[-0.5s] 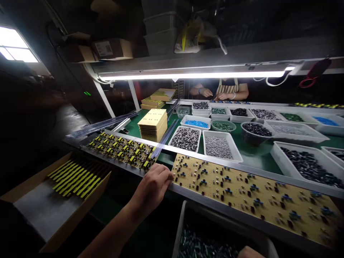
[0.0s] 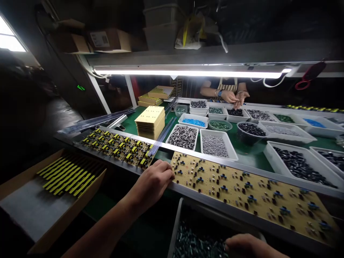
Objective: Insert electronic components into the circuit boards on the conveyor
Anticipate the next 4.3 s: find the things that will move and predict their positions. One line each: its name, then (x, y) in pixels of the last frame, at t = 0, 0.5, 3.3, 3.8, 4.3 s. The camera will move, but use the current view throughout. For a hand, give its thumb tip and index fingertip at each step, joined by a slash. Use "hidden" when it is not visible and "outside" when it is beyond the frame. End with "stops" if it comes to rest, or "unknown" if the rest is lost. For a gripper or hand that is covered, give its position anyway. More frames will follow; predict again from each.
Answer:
left hand: (170, 178)/(176, 181) outside (214, 168)/(218, 172) (217, 169)/(219, 173) (218, 257)/(219, 254)

